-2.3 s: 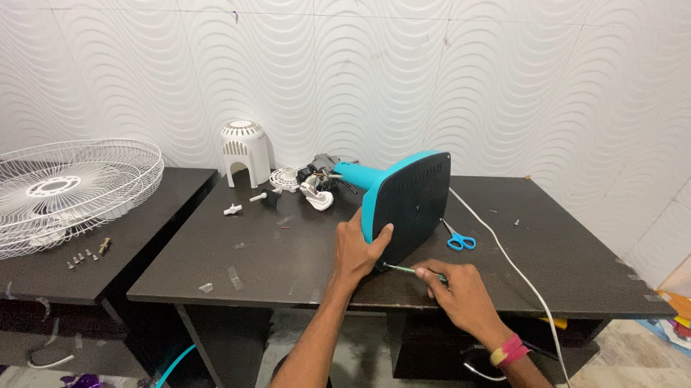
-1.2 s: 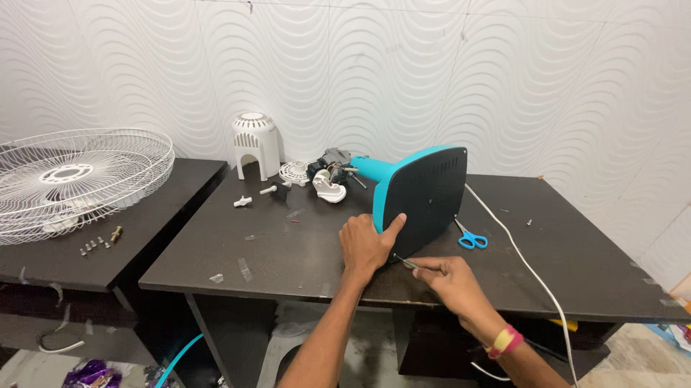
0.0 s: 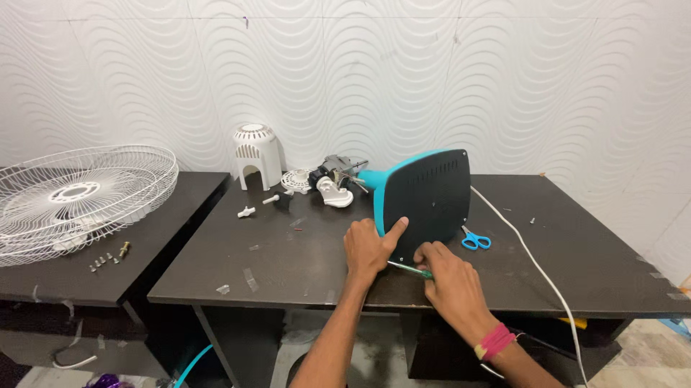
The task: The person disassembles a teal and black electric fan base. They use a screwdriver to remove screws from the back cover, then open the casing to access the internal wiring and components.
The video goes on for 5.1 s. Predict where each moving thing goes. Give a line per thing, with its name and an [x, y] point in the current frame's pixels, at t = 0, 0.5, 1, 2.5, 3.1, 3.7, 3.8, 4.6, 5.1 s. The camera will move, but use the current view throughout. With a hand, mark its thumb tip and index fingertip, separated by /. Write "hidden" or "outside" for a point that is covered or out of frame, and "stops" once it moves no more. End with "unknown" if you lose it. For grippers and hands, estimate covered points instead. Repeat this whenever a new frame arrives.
green screwdriver: [411, 269] [404, 265] [405, 267] [417, 257] [433, 273] [433, 272] [432, 272] [421, 269] [421, 268]
right hand: [428, 271]/[421, 263] [402, 263]/[405, 259] [401, 264]/[405, 259] [430, 258]/[431, 259] [436, 267]/[442, 278] [435, 267]/[441, 276] [431, 269]/[439, 275] [428, 266]/[436, 274] [420, 269]/[425, 258]

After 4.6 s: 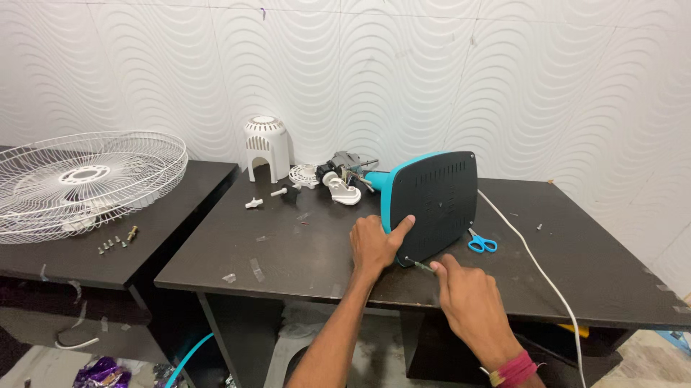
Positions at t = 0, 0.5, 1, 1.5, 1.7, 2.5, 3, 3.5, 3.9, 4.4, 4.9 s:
right hand: [435, 266]/[443, 274] [429, 268]/[433, 258] [433, 269]/[435, 259] [432, 269]/[430, 256] [436, 267]/[439, 257] [432, 267]/[430, 257] [435, 265]/[441, 269] [427, 270]/[426, 255] [432, 269]/[424, 259] [437, 270]/[430, 266] [428, 261]/[432, 257]

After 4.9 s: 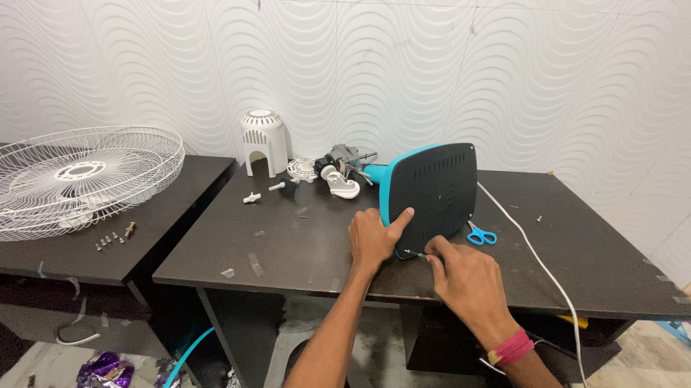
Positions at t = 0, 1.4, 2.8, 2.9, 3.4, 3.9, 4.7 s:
teal and black fan base: [428, 198] [429, 198] [430, 199] [426, 196] [414, 196] [420, 195] [413, 198]
green screwdriver: [423, 255] [414, 255] [572, 213] [573, 212] [601, 201] [489, 239] [484, 239]
small silver screw: [407, 251] hidden [558, 222] [557, 221] [564, 221] stops
left hand: [413, 211]/[386, 235] [414, 211]/[387, 234] [407, 204]/[393, 214] [400, 199]/[383, 210] [378, 195]/[348, 190] [438, 226]/[437, 196] [459, 185]/[433, 161]
right hand: [429, 256]/[434, 252] [407, 252]/[417, 249] [553, 226]/[558, 226] [552, 225]/[558, 227] [600, 211]/[606, 210] [497, 244]/[490, 237] [481, 242]/[482, 241]

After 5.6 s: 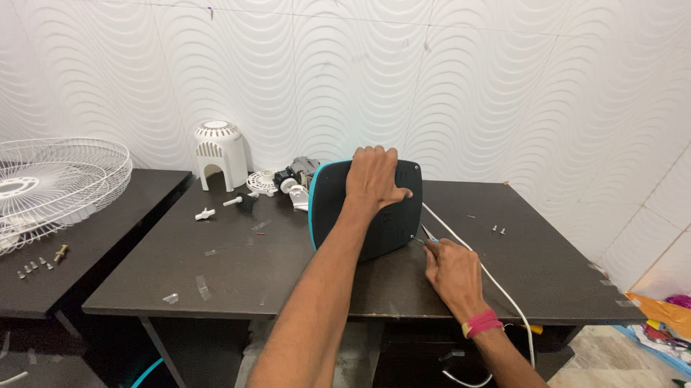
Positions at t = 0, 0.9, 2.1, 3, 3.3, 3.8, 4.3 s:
green screwdriver: [425, 244] [428, 242] [428, 243] [432, 245] [428, 244] [429, 243] [418, 232]
right hand: [429, 251]/[428, 244] [432, 246]/[436, 247] [429, 245]/[433, 244] [429, 250]/[432, 243] [433, 243]/[436, 247] [428, 250]/[436, 243] [413, 236]/[422, 239]

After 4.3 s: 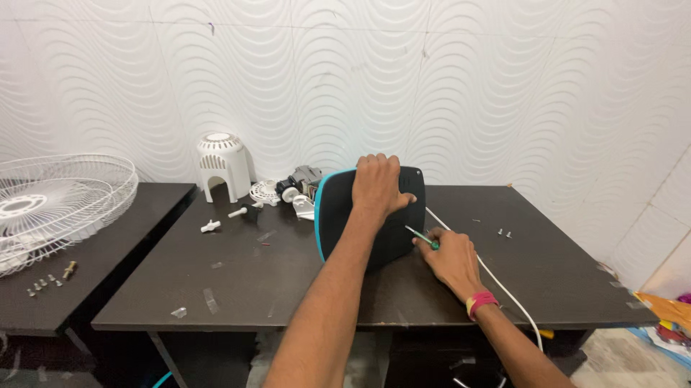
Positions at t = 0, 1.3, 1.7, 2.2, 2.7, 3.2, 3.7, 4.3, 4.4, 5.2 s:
green screwdriver: [424, 238] [426, 240] [460, 230] [537, 230] [537, 206] [448, 184] [445, 181] [434, 178] stops
left hand: [414, 201]/[386, 180] [415, 202]/[385, 185] [414, 203]/[385, 183] [414, 204]/[385, 185] [413, 204]/[383, 185] [413, 184]/[386, 181] stops
right hand: [419, 242]/[428, 245] [426, 249]/[426, 244] [457, 226]/[455, 218] [524, 239]/[527, 239] [542, 208]/[540, 213] [445, 182]/[444, 181] [442, 183]/[440, 177] [442, 179]/[445, 184] [441, 177]/[442, 184] [438, 181]/[448, 190]

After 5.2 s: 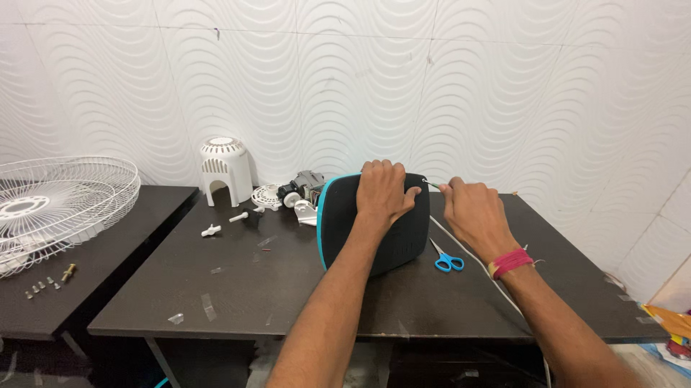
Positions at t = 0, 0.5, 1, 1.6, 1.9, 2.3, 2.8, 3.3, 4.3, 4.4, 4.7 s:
right hand: [444, 187]/[454, 197] [445, 194]/[443, 183] [440, 182]/[443, 184] [441, 181]/[454, 183] [448, 179]/[451, 192] [444, 189]/[436, 183] [445, 182]/[447, 184] [443, 185]/[450, 192] [445, 189]/[442, 180] [445, 187]/[447, 178] [425, 175]/[438, 183]

